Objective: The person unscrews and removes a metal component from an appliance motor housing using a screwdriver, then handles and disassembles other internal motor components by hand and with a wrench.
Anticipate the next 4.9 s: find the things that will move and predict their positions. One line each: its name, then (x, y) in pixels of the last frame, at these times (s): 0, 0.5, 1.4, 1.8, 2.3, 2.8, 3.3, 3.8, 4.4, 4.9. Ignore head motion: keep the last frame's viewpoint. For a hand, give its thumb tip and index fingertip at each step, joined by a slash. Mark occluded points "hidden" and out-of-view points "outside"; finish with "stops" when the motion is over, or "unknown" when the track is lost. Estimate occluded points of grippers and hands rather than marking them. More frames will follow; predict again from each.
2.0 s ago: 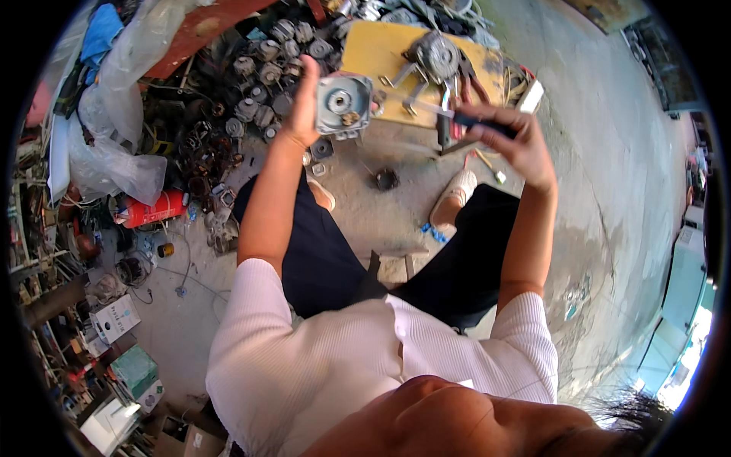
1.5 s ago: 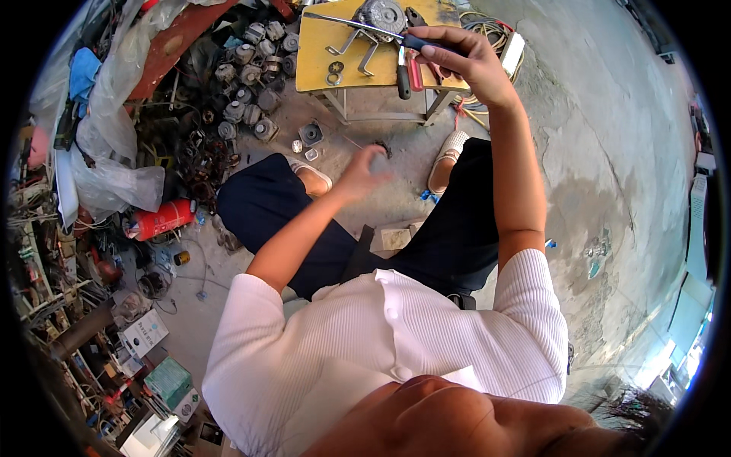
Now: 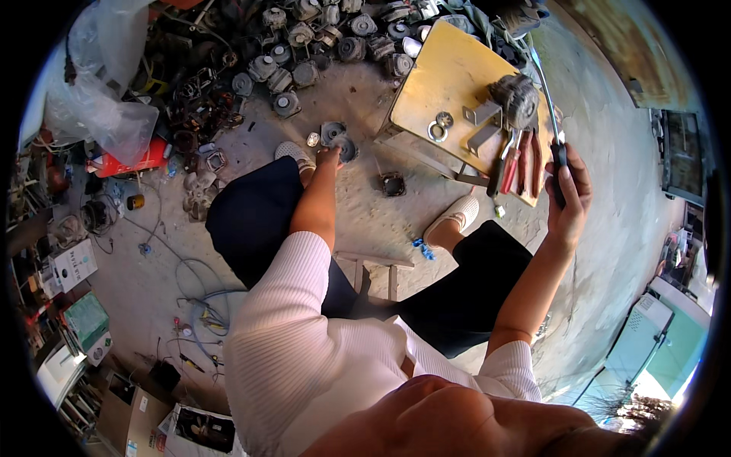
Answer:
black-handled screwdriver: (556, 139) (542, 132) (543, 121) (525, 124) (486, 139) (482, 139) (463, 154) (461, 157) (446, 148) (441, 134)
square metal motor end cap: (344, 149) (329, 136) (301, 59) (388, 43) (410, 50) (435, 53) (432, 52) (438, 57) (426, 59) (422, 63)
left hand: (335, 143)/(334, 147) (322, 134)/(317, 129) (278, 51)/(297, 59) (313, 10)/(405, 18) outside/(433, 12) (371, 1)/(453, 16) (385, 13)/(444, 2) (415, 18)/(453, 13) (400, 21)/(445, 23) (403, 27)/(437, 31)
right hand: (563, 170)/(562, 146) (550, 157)/(550, 134) (542, 152)/(540, 124) (528, 152)/(525, 123) (492, 173)/(500, 140) (487, 172)/(495, 139) (487, 184)/(460, 141) (479, 180)/(458, 134) (449, 174)/(443, 131) (441, 171)/(447, 134)

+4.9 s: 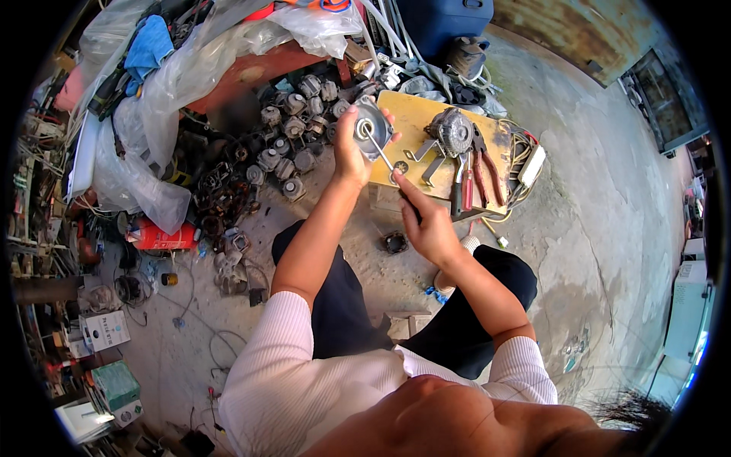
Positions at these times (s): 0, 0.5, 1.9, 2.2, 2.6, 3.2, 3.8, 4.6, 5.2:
black-handled screwdriver: (395, 176) (407, 175) (436, 196) (434, 200) (428, 200) (439, 194) (426, 192) (423, 196) (433, 194)
square metal motor end cap: (369, 129) (357, 128) (371, 153) (373, 155) (375, 158) (362, 151) (367, 155) (369, 160) (373, 164)
left hand: (347, 108)/(374, 102) (333, 103)/(364, 105) (356, 119)/(383, 134) (362, 120)/(383, 134) (367, 124)/(383, 136) (338, 113)/(379, 132) (328, 114)/(385, 131) (338, 115)/(390, 142) (351, 117)/(391, 144)
right hand: (403, 204)/(399, 174) (416, 198)/(408, 168) (448, 216)/(441, 195) (449, 222)/(440, 199) (441, 220)/(433, 198) (449, 213)/(444, 189) (438, 206)/(434, 187) (441, 214)/(434, 192) (449, 210)/(441, 192)

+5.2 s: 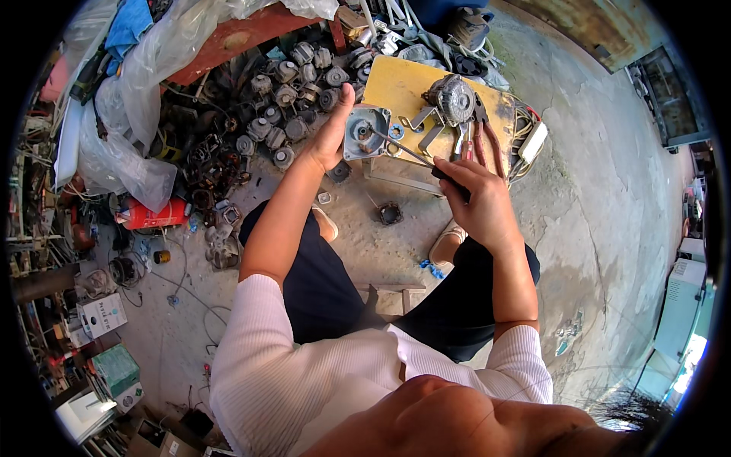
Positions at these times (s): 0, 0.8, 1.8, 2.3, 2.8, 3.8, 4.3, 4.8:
black-handled screwdriver: (429, 166) (430, 160) (428, 164) (440, 160) (426, 165) (397, 163) (409, 144) (412, 139)
square metal motor end cap: (365, 131) (365, 129) (364, 128) (367, 125) (371, 129) (381, 159) (365, 163) (370, 161)
left hand: (341, 81)/(385, 111) (329, 80)/(385, 106) (330, 81)/(384, 109) (337, 82)/(380, 108) (350, 84)/(385, 111) (361, 106)/(399, 129) (348, 113)/(384, 138) (349, 113)/(387, 136)
right hand: (447, 183)/(439, 164) (445, 179)/(440, 155) (448, 184)/(442, 160) (455, 176)/(451, 154) (441, 179)/(435, 163) (397, 174)/(401, 161) (406, 159)/(412, 148) (417, 149)/(419, 138)

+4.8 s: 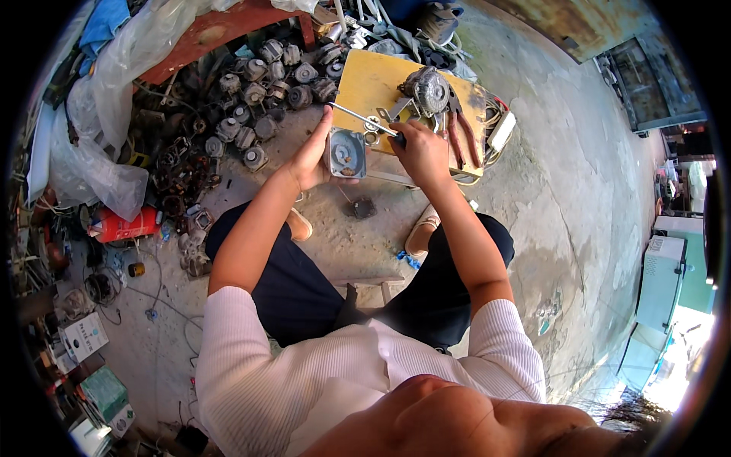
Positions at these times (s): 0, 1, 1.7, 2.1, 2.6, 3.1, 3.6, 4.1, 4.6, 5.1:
black-handled screwdriver: (386, 130) (395, 179) (396, 179) (386, 179) (388, 207) (389, 211) (454, 139) (486, 116) (390, 125) (412, 110)
square metal motor end cap: (346, 154) (322, 155) (331, 165) (325, 165) (294, 184) (296, 187) stops
metal ring washer: (370, 138) (370, 138) (370, 138) (370, 138) (370, 138) (370, 138) (370, 138) (369, 120) hidden hidden
star-shaped spring washer: (372, 123) (372, 123) (372, 123) (372, 123) (372, 123) (372, 123) (372, 123) (371, 107) hidden hidden
left hand: (323, 107)/(362, 128) (344, 145)/(342, 148) (341, 190)/(351, 159) (338, 188)/(339, 160) (282, 167)/(288, 175) (280, 166)/(277, 171) (357, 139)/(352, 107) (374, 134)/(368, 101) (374, 133)/(367, 109) (389, 133)/(388, 121)
right hand: (392, 141)/(393, 130) (411, 186)/(398, 171) (413, 188)/(399, 174) (400, 195)/(385, 185) (398, 214)/(384, 205) (403, 220)/(389, 208) (460, 160)/(450, 138) (482, 129)/(478, 119) (390, 142)/(399, 142) (405, 128)/(412, 129)

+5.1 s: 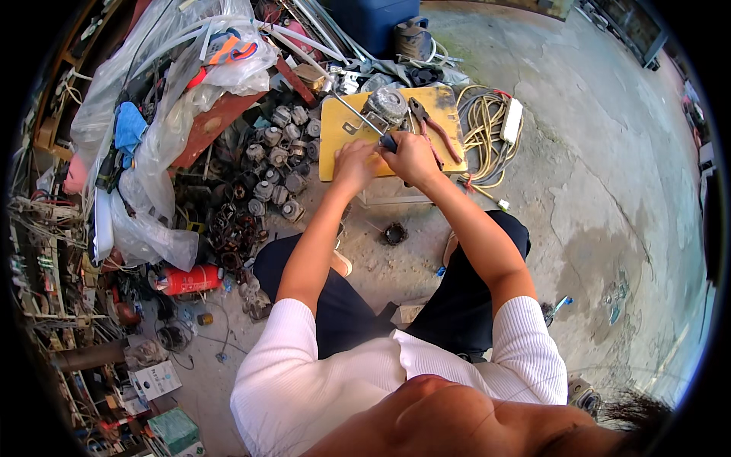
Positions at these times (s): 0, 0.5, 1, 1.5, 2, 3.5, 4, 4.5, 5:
black-handled screwdriver: (380, 134) (374, 141) (442, 107) (445, 117) (444, 104) hidden hidden hidden hidden
motor with mounting bracket: (386, 107) (386, 107) (385, 111) (386, 112) (358, 123) (344, 138) stops
ratchet wrench: (403, 154) (403, 154) (403, 154) (403, 154) (403, 154) (403, 154) (395, 155) (384, 114) (358, 128)
left hand: (376, 160)/(373, 150) (352, 140)/(344, 126) (354, 147)/(347, 139) (356, 146)/(351, 139) (330, 141)/(331, 128) (297, 125)/(295, 115) (327, 140)/(327, 135) (356, 153)/(331, 130) (360, 153)/(329, 132)
right hand: (379, 151)/(388, 150) (374, 155)/(383, 154) (440, 118)/(444, 108) (442, 121)/(446, 109) (436, 113)/(440, 98) (403, 159)/(419, 151) (410, 172)/(414, 158) (404, 135)/(402, 127) (380, 138)/(372, 123)

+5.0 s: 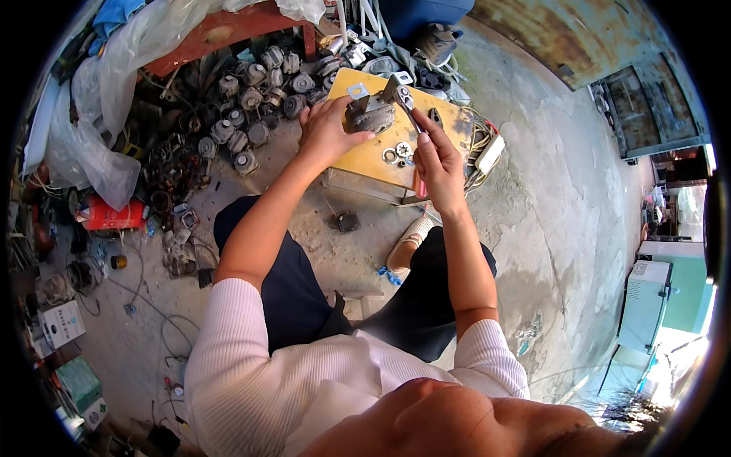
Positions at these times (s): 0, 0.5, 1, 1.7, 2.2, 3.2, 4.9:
ratchet wrench: (415, 121) (400, 120) (399, 122) (387, 114) (397, 112) stops
left hand: (372, 137)/(346, 99) (372, 137)/(353, 102) (379, 137)/(357, 104) (385, 128)/(360, 103) (389, 127)/(366, 103) (383, 134)/(370, 108) (385, 132)/(392, 97)
right hand: (419, 138)/(412, 118) (403, 133)/(400, 115) (402, 137)/(402, 117) (380, 132)/(395, 108) (394, 136)/(402, 106) (397, 141)/(396, 111) (396, 134)/(400, 102)

